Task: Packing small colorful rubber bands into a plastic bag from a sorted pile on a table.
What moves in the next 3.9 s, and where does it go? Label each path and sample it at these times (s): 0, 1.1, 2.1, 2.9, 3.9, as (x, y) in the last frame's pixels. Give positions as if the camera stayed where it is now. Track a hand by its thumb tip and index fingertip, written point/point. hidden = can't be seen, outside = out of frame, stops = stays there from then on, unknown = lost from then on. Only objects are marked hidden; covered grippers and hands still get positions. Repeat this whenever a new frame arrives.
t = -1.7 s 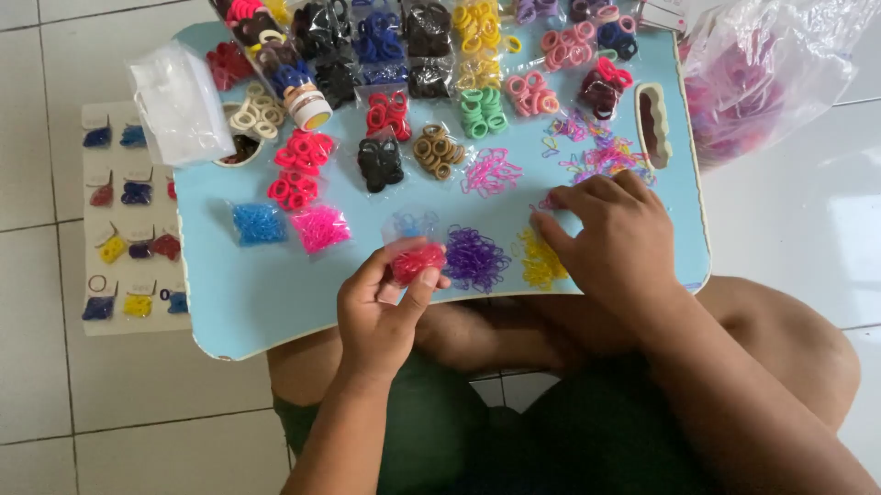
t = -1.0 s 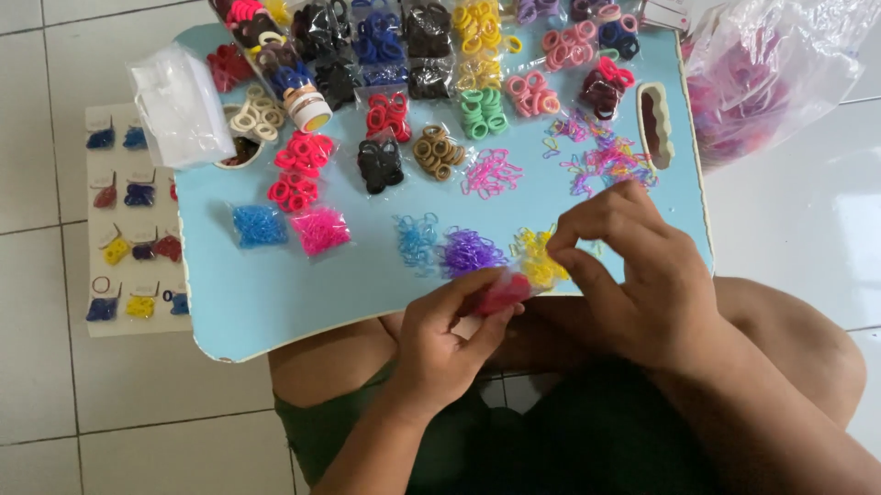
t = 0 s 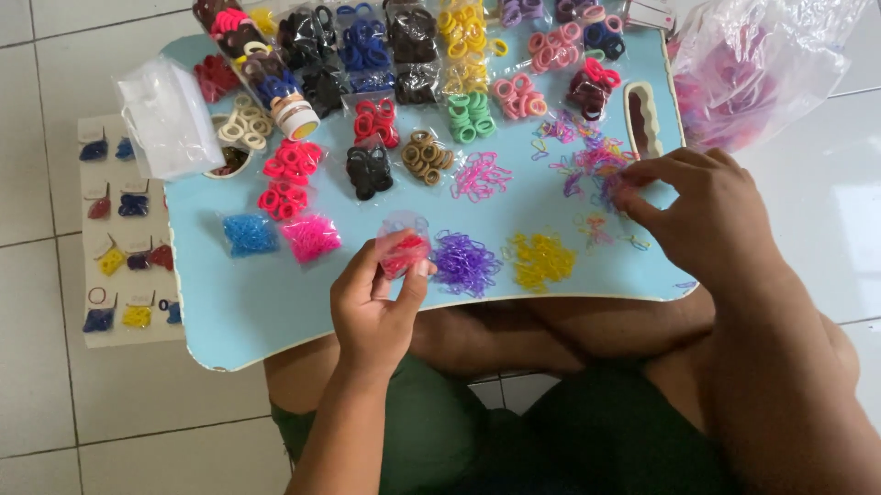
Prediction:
small clear bag of red rubber bands: (405, 254) (411, 255) (441, 264) (431, 265) (429, 264)
clump of mixed-color rubber bands: (600, 172) (594, 187) stops
left hand: (422, 264)/(413, 240) (427, 268)/(423, 243) (440, 274)/(446, 250) (438, 271)/(445, 258) (439, 271)/(441, 256)
right hand: (620, 193)/(625, 177) (622, 172)/(625, 166) (607, 180)/(606, 170) (612, 181)/(611, 177) (613, 180)/(621, 176)

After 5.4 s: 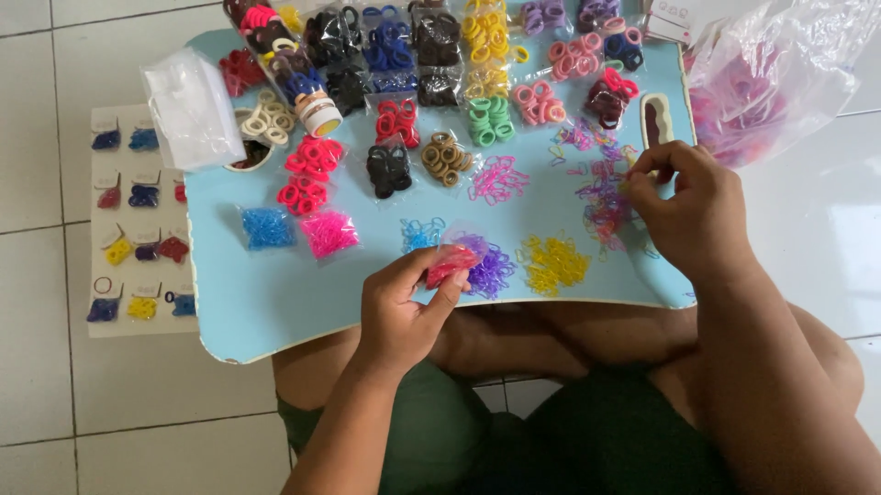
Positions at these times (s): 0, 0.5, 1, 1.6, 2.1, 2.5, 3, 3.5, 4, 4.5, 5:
small clear bag of red rubber bands: (452, 264) (453, 264) (452, 263) (452, 263) (452, 265) (453, 266) (455, 265) (464, 273) (475, 275) (482, 279) (466, 270)
clump of mixed-color rubber bands: (606, 201) (606, 200) (606, 198) (606, 198) (605, 198) (604, 200) (604, 201) (606, 183) (606, 183) (606, 183) (605, 207)
left hand: (459, 273)/(466, 258) (458, 274)/(465, 257) (457, 273)/(466, 258) (458, 274)/(467, 254) (461, 276)/(465, 259) (461, 277)/(460, 270) (461, 279)/(467, 258) (472, 279)/(469, 256) (490, 285)/(485, 260) (495, 291)/(492, 259) (471, 281)/(481, 256)
right hand: (638, 181)/(636, 180) (632, 182)/(637, 175) (637, 173)/(627, 167) (640, 171)/(627, 165) (629, 179)/(623, 171) (622, 174)/(619, 163) (622, 173)/(621, 164) (561, 229)/(554, 218) (560, 251)/(553, 245) (518, 265)/(521, 255) (616, 189)/(610, 178)

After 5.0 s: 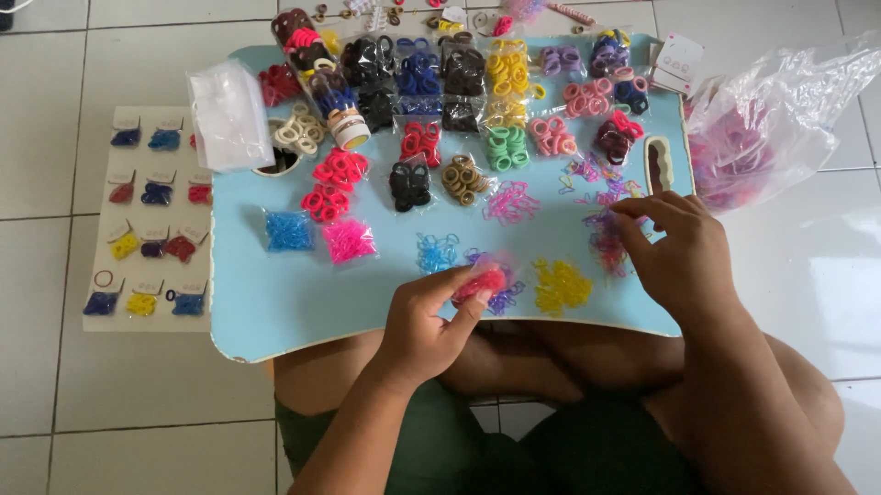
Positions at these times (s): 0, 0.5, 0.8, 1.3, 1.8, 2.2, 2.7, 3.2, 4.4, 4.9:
right hand: (620, 219)/(615, 209) (613, 227)/(611, 218) (632, 214)/(624, 206) (611, 206)/(612, 201) (617, 211)/(610, 203) (590, 216)/(591, 210) (615, 216)/(611, 208) (614, 207)/(617, 204) (592, 213)/(594, 205) (594, 212)/(594, 211)

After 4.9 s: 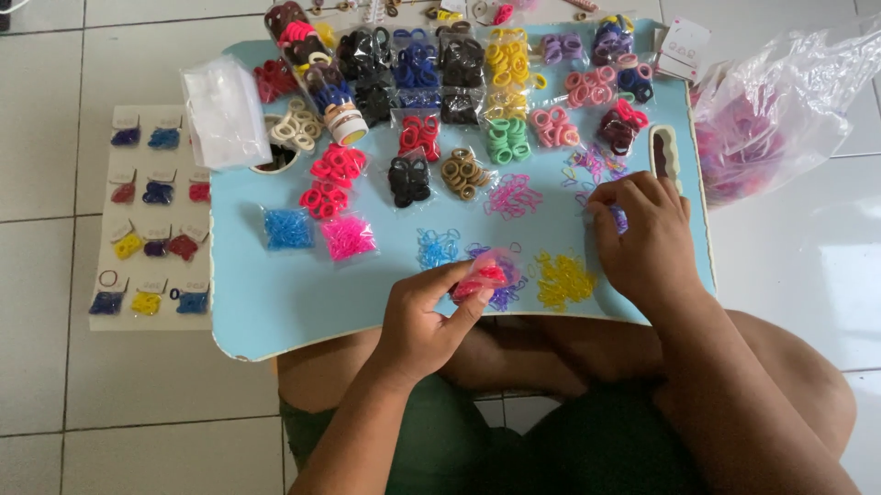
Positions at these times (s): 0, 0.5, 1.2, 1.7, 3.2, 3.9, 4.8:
small clear bag of red rubber bands: (480, 279) (487, 288) (420, 259) (487, 288) (438, 263) (446, 262) (448, 264)
clump of mixed-color rubber bands: (615, 216) (621, 195) (621, 195) (621, 195) (614, 227) stops
left hand: (491, 294)/(493, 264) (494, 297)/(496, 264) (432, 277)/(435, 243) (497, 301)/(495, 273) (458, 262)/(442, 243) (464, 263)/(450, 240) (465, 266)/(451, 243)
right hand: (597, 204)/(597, 203) (548, 267)/(546, 262) (517, 249)/(522, 242) (551, 271)/(552, 269) (625, 257)/(626, 223) (642, 218)/(637, 205) (648, 218)/(645, 216)

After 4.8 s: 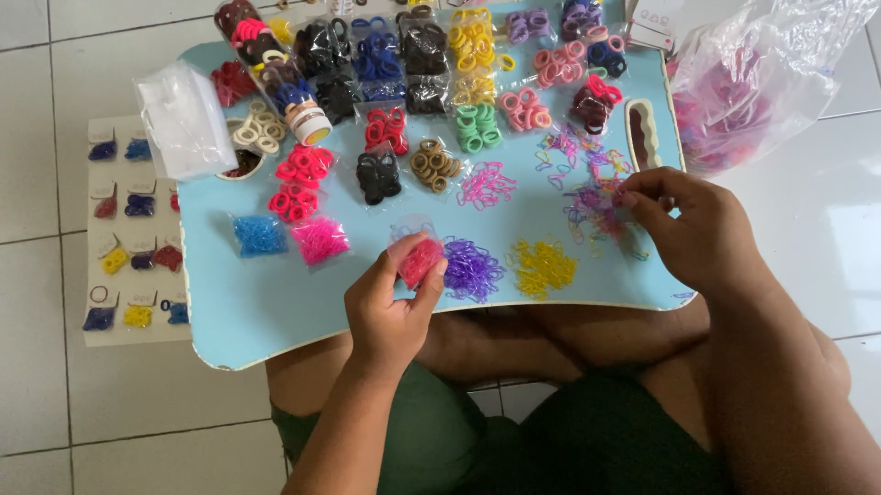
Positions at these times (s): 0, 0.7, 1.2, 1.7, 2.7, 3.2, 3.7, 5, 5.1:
right hand: (628, 198)/(625, 196) (621, 214)/(615, 203) (600, 224)/(598, 216) (585, 236)/(592, 191) (643, 187)/(622, 174) (608, 210)/(606, 200) (635, 194)/(632, 204) (615, 194)/(614, 190) (618, 194)/(611, 189)

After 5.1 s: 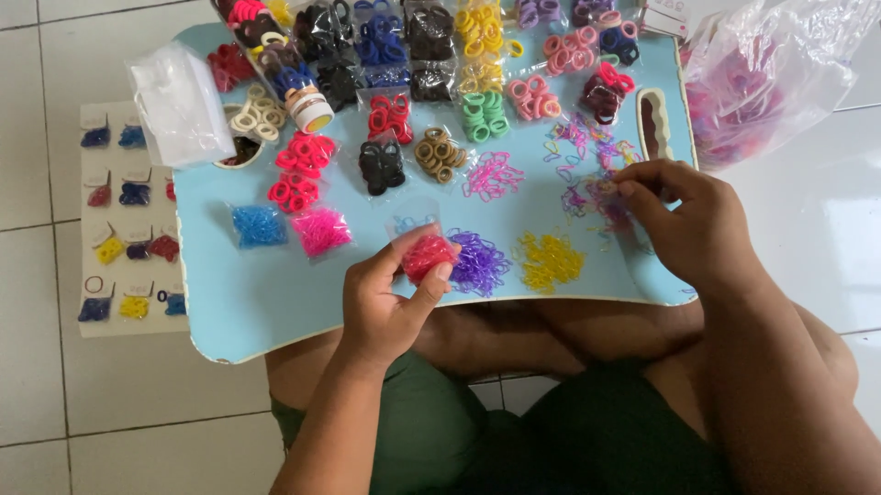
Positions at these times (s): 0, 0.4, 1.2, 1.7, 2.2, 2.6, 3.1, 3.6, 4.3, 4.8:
right hand: (627, 187)/(620, 182) (616, 193)/(612, 180) (624, 215)/(622, 196) (605, 199)/(602, 191) (619, 193)/(610, 183) (594, 200)/(592, 190) (622, 191)/(615, 186) (614, 199)/(610, 188) (596, 196)/(592, 188) (612, 192)/(605, 190)

